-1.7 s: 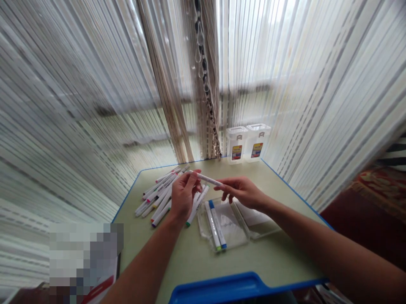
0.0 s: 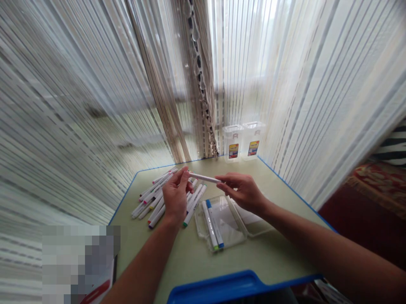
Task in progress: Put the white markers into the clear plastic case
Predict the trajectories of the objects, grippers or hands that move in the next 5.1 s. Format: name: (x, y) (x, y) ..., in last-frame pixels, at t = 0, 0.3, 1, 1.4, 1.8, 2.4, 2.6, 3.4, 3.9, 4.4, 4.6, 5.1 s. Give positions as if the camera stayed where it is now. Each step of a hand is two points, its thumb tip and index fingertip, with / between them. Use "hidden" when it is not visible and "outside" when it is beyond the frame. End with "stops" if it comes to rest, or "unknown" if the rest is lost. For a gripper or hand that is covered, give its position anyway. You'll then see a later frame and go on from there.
white marker with grey ends: (204, 178) (206, 180) (213, 185) (212, 183) (207, 188) (218, 214) (220, 221) (221, 224) stops
left hand: (191, 173)/(189, 168) (196, 176)/(196, 173) (208, 181)/(209, 188) (199, 175)/(201, 181) (200, 177)/(202, 179) (207, 184)/(206, 183) (209, 189)/(210, 189) (215, 202)/(217, 197) (214, 202)/(218, 197) (209, 198)/(215, 197) (208, 198)/(215, 197) (207, 195)/(215, 196)
right hand: (218, 185)/(213, 180) (219, 189)/(215, 180) (221, 193)/(220, 185) (222, 191)/(225, 188) (215, 194)/(214, 194) (211, 205)/(209, 194) (211, 209)/(210, 198) (219, 223)/(212, 205) (220, 228)/(211, 204) (222, 233)/(210, 204) (222, 233)/(211, 204) (216, 220)/(210, 202)

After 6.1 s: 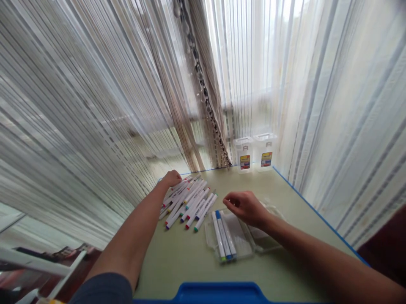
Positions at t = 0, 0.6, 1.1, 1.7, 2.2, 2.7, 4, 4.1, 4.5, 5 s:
white marker with mint green ends: hidden (180, 170) (225, 182) (219, 193) (218, 202) (220, 206) (222, 210) stops
right hand: (225, 203)/(224, 207) (225, 202)/(225, 207) (227, 194)/(224, 183) (226, 196)/(221, 196) (224, 202)/(227, 209) (222, 209)/(233, 221) (219, 216)/(224, 227) (219, 217)/(226, 226) (224, 212)/(228, 225) (222, 214)/(229, 229)

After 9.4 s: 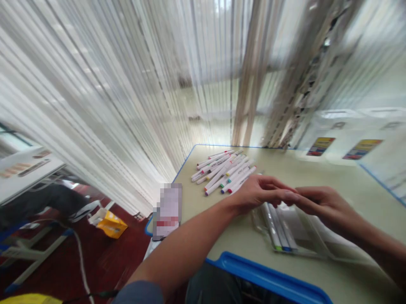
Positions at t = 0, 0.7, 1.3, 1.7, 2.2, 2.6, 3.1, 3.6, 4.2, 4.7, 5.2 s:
left hand: (295, 198)/(294, 195) (297, 207)/(300, 196) (298, 194)/(295, 196) (295, 193)/(299, 197) (297, 199)/(297, 193) (294, 189)/(289, 193) (292, 189)/(289, 195) (292, 193)/(300, 191) (291, 187)/(285, 191) (295, 192)/(297, 192) (294, 192)/(301, 193)
right hand: (286, 201)/(284, 208) (299, 199)/(297, 212) (288, 203)/(304, 212) (294, 207)/(305, 214) (295, 195)/(294, 209) (287, 198)/(297, 209) (288, 202)/(305, 213) (296, 191)/(295, 207) (285, 198)/(297, 210) (297, 195)/(295, 209) (298, 195)/(300, 212)

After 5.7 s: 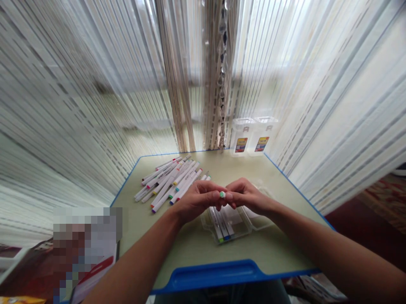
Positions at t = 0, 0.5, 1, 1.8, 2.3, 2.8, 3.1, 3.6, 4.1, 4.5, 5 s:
white marker with mint green ends: (223, 194) (222, 193) (223, 191) (217, 187) (220, 187) (218, 191) (221, 187) (222, 188) (223, 186) (222, 185) (219, 183)
left hand: (221, 196)/(226, 194) (221, 195)/(225, 193) (221, 192)/(225, 190) (216, 187)/(221, 186) (220, 194)/(223, 185) (220, 186)/(217, 193) (221, 187)/(224, 187) (221, 190)/(222, 190) (222, 188)/(224, 188) (221, 186)/(217, 185) (220, 182)/(219, 185)
right hand: (225, 197)/(223, 208) (224, 195)/(222, 207) (224, 192)/(226, 204) (219, 194)/(225, 198) (222, 192)/(229, 201) (219, 198)/(230, 204) (223, 192)/(226, 201) (221, 195)/(226, 202) (221, 189)/(226, 200) (220, 190)/(220, 191) (221, 183)/(229, 193)

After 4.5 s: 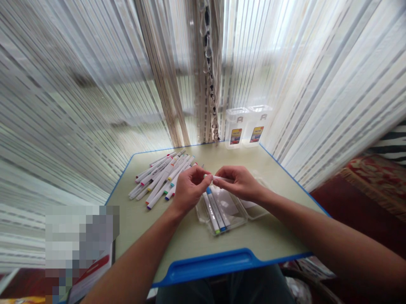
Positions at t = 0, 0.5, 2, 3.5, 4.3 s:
white marker with mint green ends: (216, 178) (213, 176) (205, 171) (209, 169) (211, 167)
left hand: (215, 179)/(211, 178) (214, 175)/(213, 177) (198, 166)/(198, 169) (199, 164)/(203, 167) (199, 169)/(208, 163)
right hand: (214, 182)/(215, 184) (214, 176)/(224, 186) (219, 174)/(209, 171) (219, 169)/(214, 168) (224, 164)/(220, 165)

